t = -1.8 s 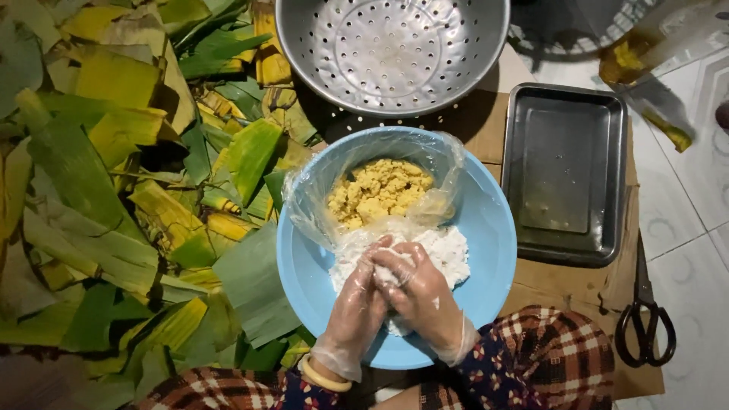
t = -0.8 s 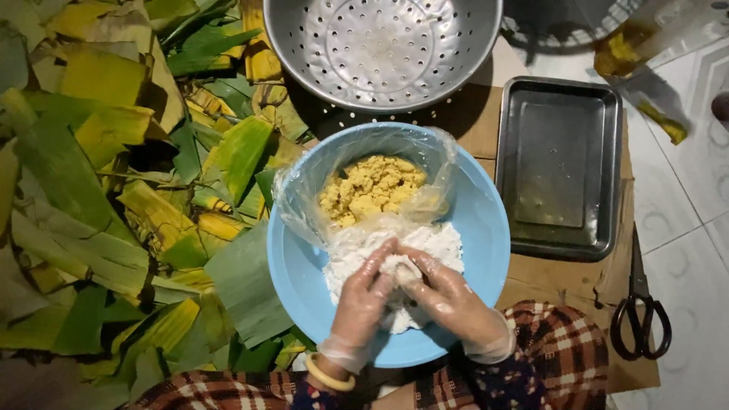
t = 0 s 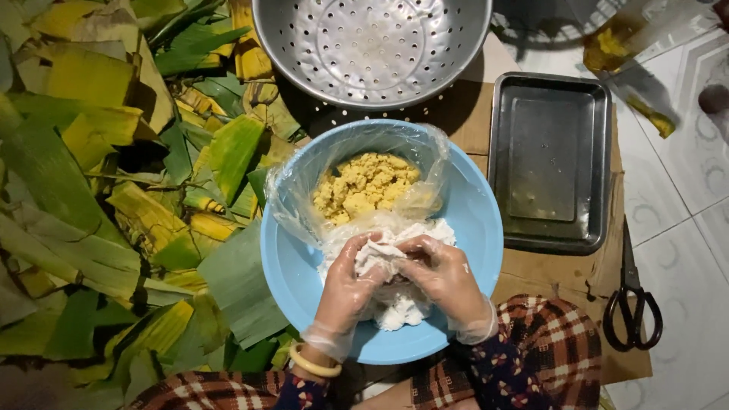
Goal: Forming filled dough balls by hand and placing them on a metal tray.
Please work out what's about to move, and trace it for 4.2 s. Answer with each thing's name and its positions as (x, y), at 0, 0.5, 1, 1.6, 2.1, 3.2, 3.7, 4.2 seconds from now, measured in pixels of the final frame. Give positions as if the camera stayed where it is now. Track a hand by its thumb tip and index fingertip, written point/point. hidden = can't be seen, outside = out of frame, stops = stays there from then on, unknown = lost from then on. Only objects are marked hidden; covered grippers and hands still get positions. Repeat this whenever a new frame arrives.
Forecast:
white dough ball: (379, 259) (376, 251) (373, 250) (356, 253) (349, 229) (353, 207) (350, 215) (354, 226)
left hand: (398, 273)/(389, 235) (375, 256)/(371, 240) (376, 259)/(375, 241) (359, 253)/(360, 235) (336, 232)/(348, 215) (341, 217)/(343, 214) (338, 215)/(338, 195) (321, 211)/(347, 185)
right hand: (391, 267)/(393, 247) (397, 263)/(390, 248) (377, 264)/(381, 248) (367, 184)/(359, 181) (376, 193)/(369, 172) (364, 223)/(363, 208) (369, 200)/(377, 174) (346, 236)/(348, 206)

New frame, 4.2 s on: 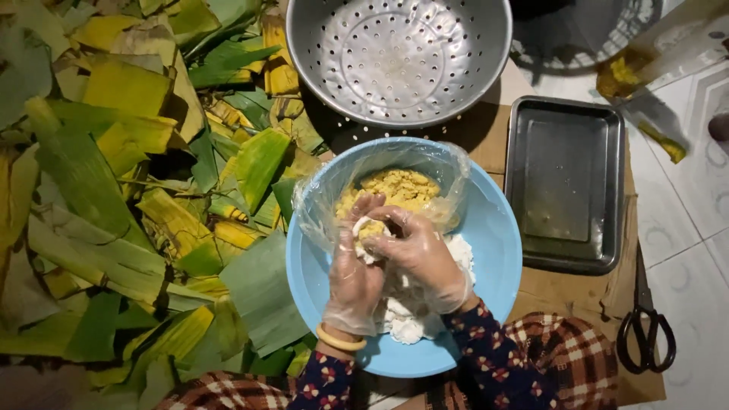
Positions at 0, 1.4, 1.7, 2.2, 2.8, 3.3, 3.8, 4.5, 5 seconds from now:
white dough ball: (370, 238) (383, 255) (379, 253) (382, 255) (368, 276) (427, 278) (394, 308) (398, 260) (394, 271)
left hand: (339, 223)/(364, 199) (369, 239)/(381, 226) (368, 242)/(385, 219) (381, 250)/(378, 231) (345, 243)/(358, 259) (348, 267)/(354, 216) (345, 264)/(338, 217) (389, 267)/(387, 253) (391, 273)/(396, 251)
right hand: (363, 248)/(364, 219) (387, 252)/(387, 238) (375, 260)/(377, 239) (383, 264)/(384, 246) (412, 310)/(412, 292) (446, 243)/(426, 272) (416, 304)/(381, 258) (407, 283)/(405, 268) (401, 285)/(400, 273)

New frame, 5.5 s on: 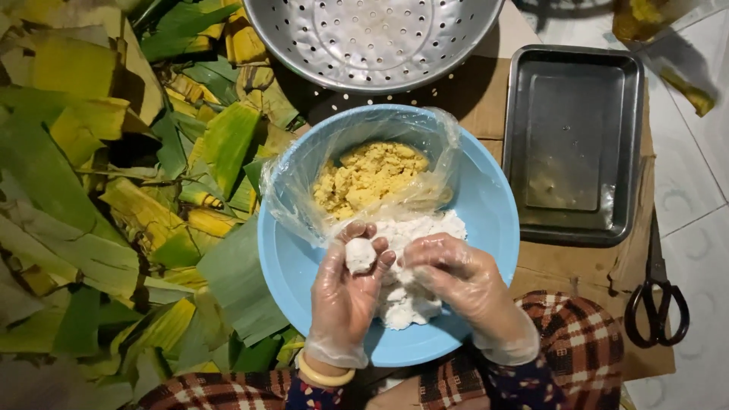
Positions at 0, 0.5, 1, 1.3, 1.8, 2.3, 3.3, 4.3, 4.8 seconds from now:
white dough ball: (360, 255) (381, 271) (412, 293) (427, 293) (404, 286) (407, 285) (414, 283) (580, 151) (581, 174)
left hand: (339, 243)/(357, 225) (340, 241)/(324, 198) (326, 239)/(309, 185) (352, 253)/(324, 197) (388, 247)/(380, 195) (387, 274)/(363, 207) (403, 254)/(390, 207) (382, 252)/(390, 238) (393, 271)/(401, 256)
right hand: (415, 275)/(409, 261) (377, 292)/(352, 246) (428, 262)/(396, 201) (447, 261)/(408, 212) (398, 254)/(388, 273) (393, 267)/(357, 246) (430, 242)/(413, 275) (573, 152)/(578, 137) (420, 242)/(418, 239)

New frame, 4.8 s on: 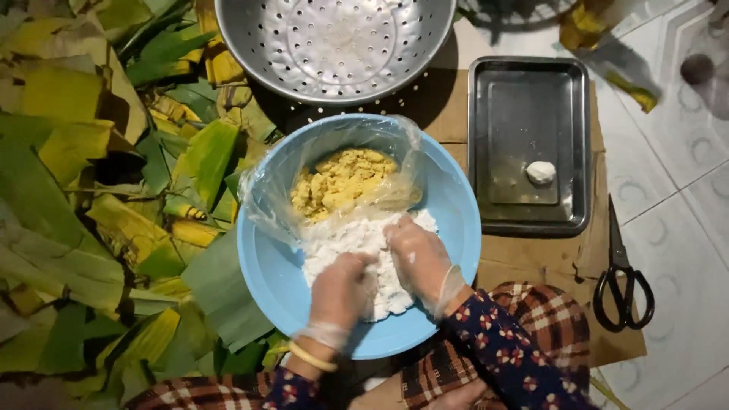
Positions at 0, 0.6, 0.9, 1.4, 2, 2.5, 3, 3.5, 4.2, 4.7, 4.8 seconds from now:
white dough ball: hidden (366, 257) (365, 253) (334, 245) (364, 263) (358, 252) (350, 250) (345, 251) (331, 215) (332, 193) (337, 191)
pinch of yellow filling: hidden hidden hidden hidden hidden hidden hidden hidden (358, 180) (330, 191) (331, 191)
left hand: (370, 274)/(377, 259) (363, 271)/(365, 237) (366, 275)/(362, 232) (336, 250)/(337, 231) (380, 277)/(372, 245) (356, 263)/(351, 245) (356, 254)/(352, 239) (355, 253)/(350, 236) (317, 207)/(324, 194) (318, 198)/(322, 184) (332, 200)/(329, 184)
right hand: (395, 245)/(393, 242) (375, 261)/(369, 242) (378, 259)/(377, 243) (387, 274)/(380, 259) (372, 259)/(371, 254) (361, 259)/(370, 249) (355, 263)/(359, 249) (349, 198)/(342, 181) (348, 190)/(350, 176) (340, 203)/(336, 192) (339, 207)/(336, 197)

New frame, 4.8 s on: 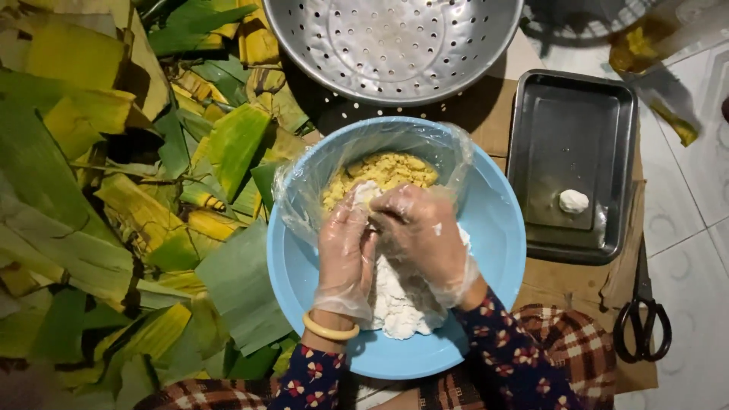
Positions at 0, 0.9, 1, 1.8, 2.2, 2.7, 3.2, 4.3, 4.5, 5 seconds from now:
white dough ball: (364, 198) (370, 207) (375, 218) (367, 235) (392, 230) (399, 244) (397, 274) (392, 300) (409, 285) hidden
left hand: (360, 208)/(355, 189) (347, 209)/(364, 180) (324, 226)/(363, 196) (353, 217)/(368, 208) (357, 226)/(390, 201) (389, 242)/(396, 220) (398, 264)/(401, 252) (347, 275)/(392, 244) (337, 298)/(356, 236) (407, 306)/(381, 224)
right hand: (372, 218)/(369, 207) (360, 228)/(366, 197) (371, 235)/(378, 202) (368, 243)/(368, 223) (389, 247)/(400, 218) (399, 264)/(399, 237) (402, 288)/(397, 271) (395, 311)/(384, 249) (412, 268)/(384, 268) (402, 278)/(368, 271)

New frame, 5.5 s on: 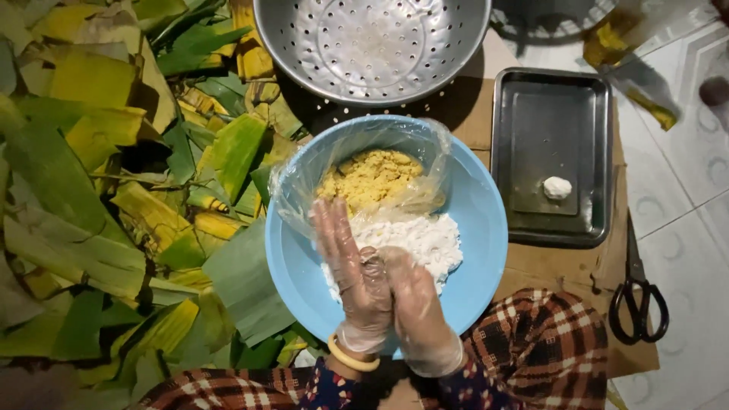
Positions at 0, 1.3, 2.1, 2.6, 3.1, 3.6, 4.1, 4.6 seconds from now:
white dough ball: hidden (386, 293) (388, 258) (533, 188) (540, 217) stops
white dough piece: hidden hidden hidden hidden hidden hidden (388, 264) (349, 259)
left hand: (385, 252)/(343, 203) (356, 267)/(343, 229) (375, 247)/(396, 236) (389, 250)/(400, 247) (499, 382)/(486, 382) (362, 291)/(360, 283) (390, 288)/(383, 241) (351, 261)/(353, 241)
right hand: (394, 253)/(364, 270) (403, 279)/(369, 233) (385, 287)/(389, 232) (528, 189)/(539, 170) (565, 212)/(515, 160) (402, 254)/(403, 243) (395, 273)/(397, 216) (381, 280)/(377, 271)

